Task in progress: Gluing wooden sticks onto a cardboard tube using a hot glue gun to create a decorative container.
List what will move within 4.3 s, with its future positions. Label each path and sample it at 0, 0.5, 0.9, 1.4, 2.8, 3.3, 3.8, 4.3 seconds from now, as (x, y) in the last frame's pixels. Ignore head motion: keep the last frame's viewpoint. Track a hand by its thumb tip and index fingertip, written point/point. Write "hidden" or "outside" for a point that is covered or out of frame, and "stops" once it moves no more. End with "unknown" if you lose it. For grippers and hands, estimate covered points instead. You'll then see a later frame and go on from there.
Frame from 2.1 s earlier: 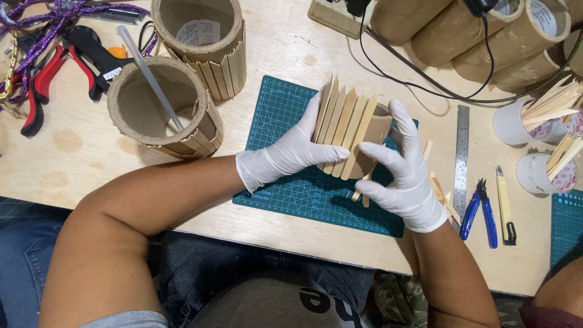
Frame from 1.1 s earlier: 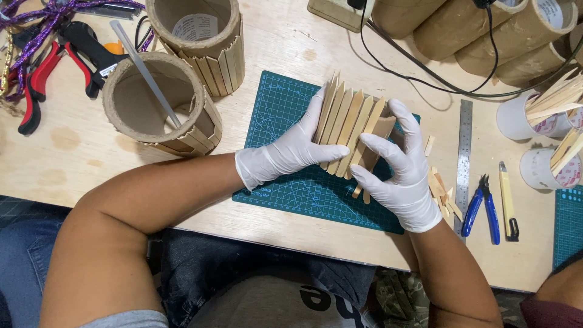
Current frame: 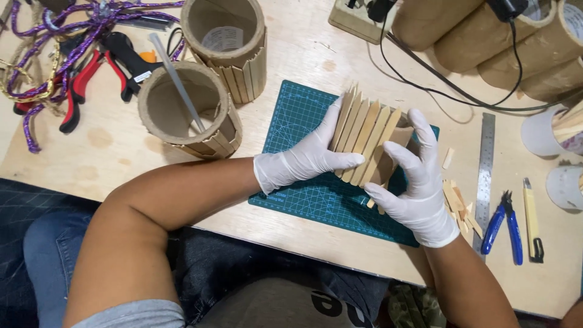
black hot glue gun: (507, 8) (507, 8) (507, 8) (507, 8) (507, 8) (481, 74) (458, 133) (438, 186)
left hand: (364, 163)/(352, 92) (365, 165)/(356, 91) (362, 161)/(353, 93) (363, 161)/(353, 92) (361, 169)/(357, 98) (351, 143)/(354, 104) (353, 151)/(354, 105) (365, 146)/(346, 75)
right hand: (363, 186)/(386, 144) (358, 180)/(380, 144) (361, 191)/(397, 135) (362, 193)/(370, 157) (352, 194)/(395, 156) (464, 57)/(489, 16) unknown

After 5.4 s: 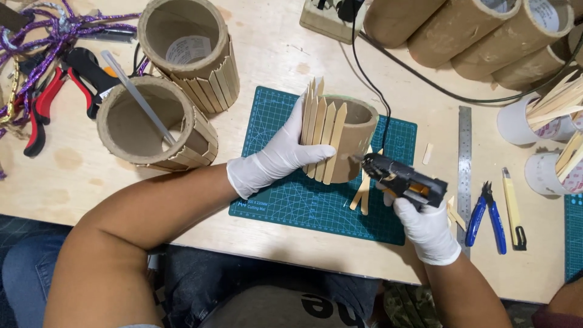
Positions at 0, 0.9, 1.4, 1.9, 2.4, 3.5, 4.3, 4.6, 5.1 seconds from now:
right hand: (390, 191)/(389, 171) (384, 192)/(398, 158) (381, 193)/(397, 160) (381, 193)/(389, 164) (382, 190)/(389, 166) (385, 192)/(403, 161) (375, 195)/(378, 179) (376, 191)/(378, 181) (372, 189)/(378, 179)

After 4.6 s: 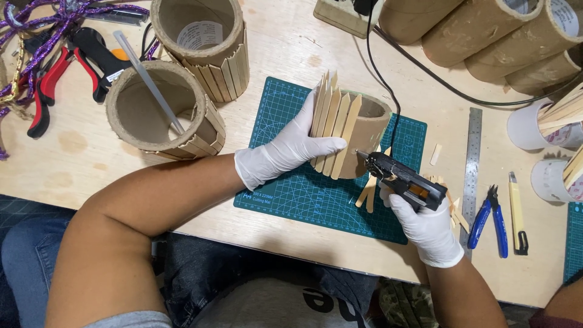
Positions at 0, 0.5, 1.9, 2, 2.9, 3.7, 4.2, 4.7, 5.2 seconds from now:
cardboard tube partly covered with sticks: (350, 130) (350, 130) (350, 132) (350, 131) (349, 133) (349, 133) (350, 133) (337, 120) (338, 120)
black hot glue gun: (405, 179) (403, 179) (396, 191) (400, 189) (398, 190) (394, 191) (394, 192) (432, 172) outside
left hand: (346, 146)/(329, 80) (346, 145)/(328, 80) (346, 150)/(330, 80) (346, 150)/(330, 81) (347, 151)/(331, 77) (346, 153)/(331, 80) (346, 154)/(329, 77) (339, 135)/(316, 67) (334, 130)/(322, 78)
right hand: (383, 190)/(386, 180) (379, 188)/(385, 178) (377, 201)/(396, 181) (376, 203)/(395, 183) (372, 193)/(384, 191) (365, 193)/(390, 200) (372, 189)/(390, 200) (419, 185)/(427, 162) outside

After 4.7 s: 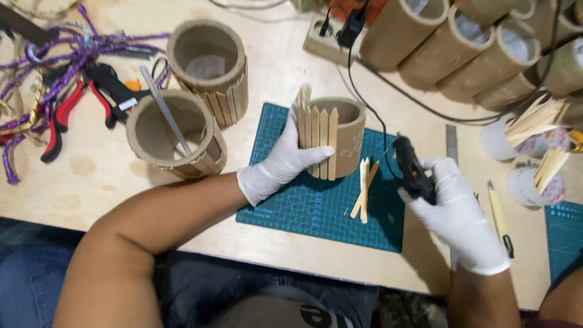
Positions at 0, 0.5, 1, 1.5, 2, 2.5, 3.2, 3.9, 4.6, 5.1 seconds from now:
cardboard tube partly covered with sticks: (330, 137) (330, 137) (332, 139) (343, 156) (345, 159) stops
black hot glue gun: (413, 171) (447, 2) (436, 27) stops
pointed wooden stick: (365, 190) (365, 190) (365, 190) (374, 190) (371, 175) (362, 166) (353, 162) stops
left hand: (333, 149)/(309, 92) (328, 145)/(315, 102) (330, 147)/(319, 105) (333, 159)/(336, 119) (334, 161)/(338, 120) (335, 165)/(337, 121) (335, 165)/(336, 123) (336, 165)/(336, 124) (339, 165)/(336, 121) (340, 167)/(335, 116)
right hand: (406, 192)/(412, 172) (438, 32)/outside (407, 103)/(396, 95) (393, 185)/(388, 183) (406, 166)/(416, 152) (381, 152)/(378, 139) (365, 142)/(364, 129) (360, 142)/(359, 128) (358, 143)/(360, 129) (356, 146)/(362, 127)

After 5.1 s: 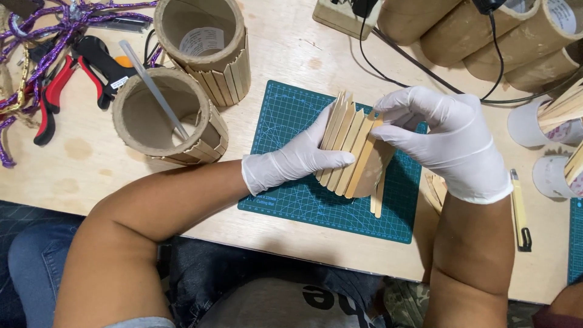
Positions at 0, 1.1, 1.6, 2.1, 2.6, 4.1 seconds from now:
cardboard tube partly covered with sticks: (356, 149) (356, 148) (349, 134) stops
pointed wooden stick: (363, 157) (364, 154) (361, 136) (361, 135) (363, 138) (364, 141)
left hand: (351, 157)/(347, 97) (348, 157)/(342, 95) (350, 142)/(330, 81) (350, 142)/(329, 82) (352, 146)/(329, 80) (348, 152)/(328, 78)
right hand: (370, 134)/(378, 113) (402, 125)/(410, 112) (335, 181)/(355, 163) (337, 176)/(355, 169) (335, 177)/(354, 174) (350, 171)/(364, 148)

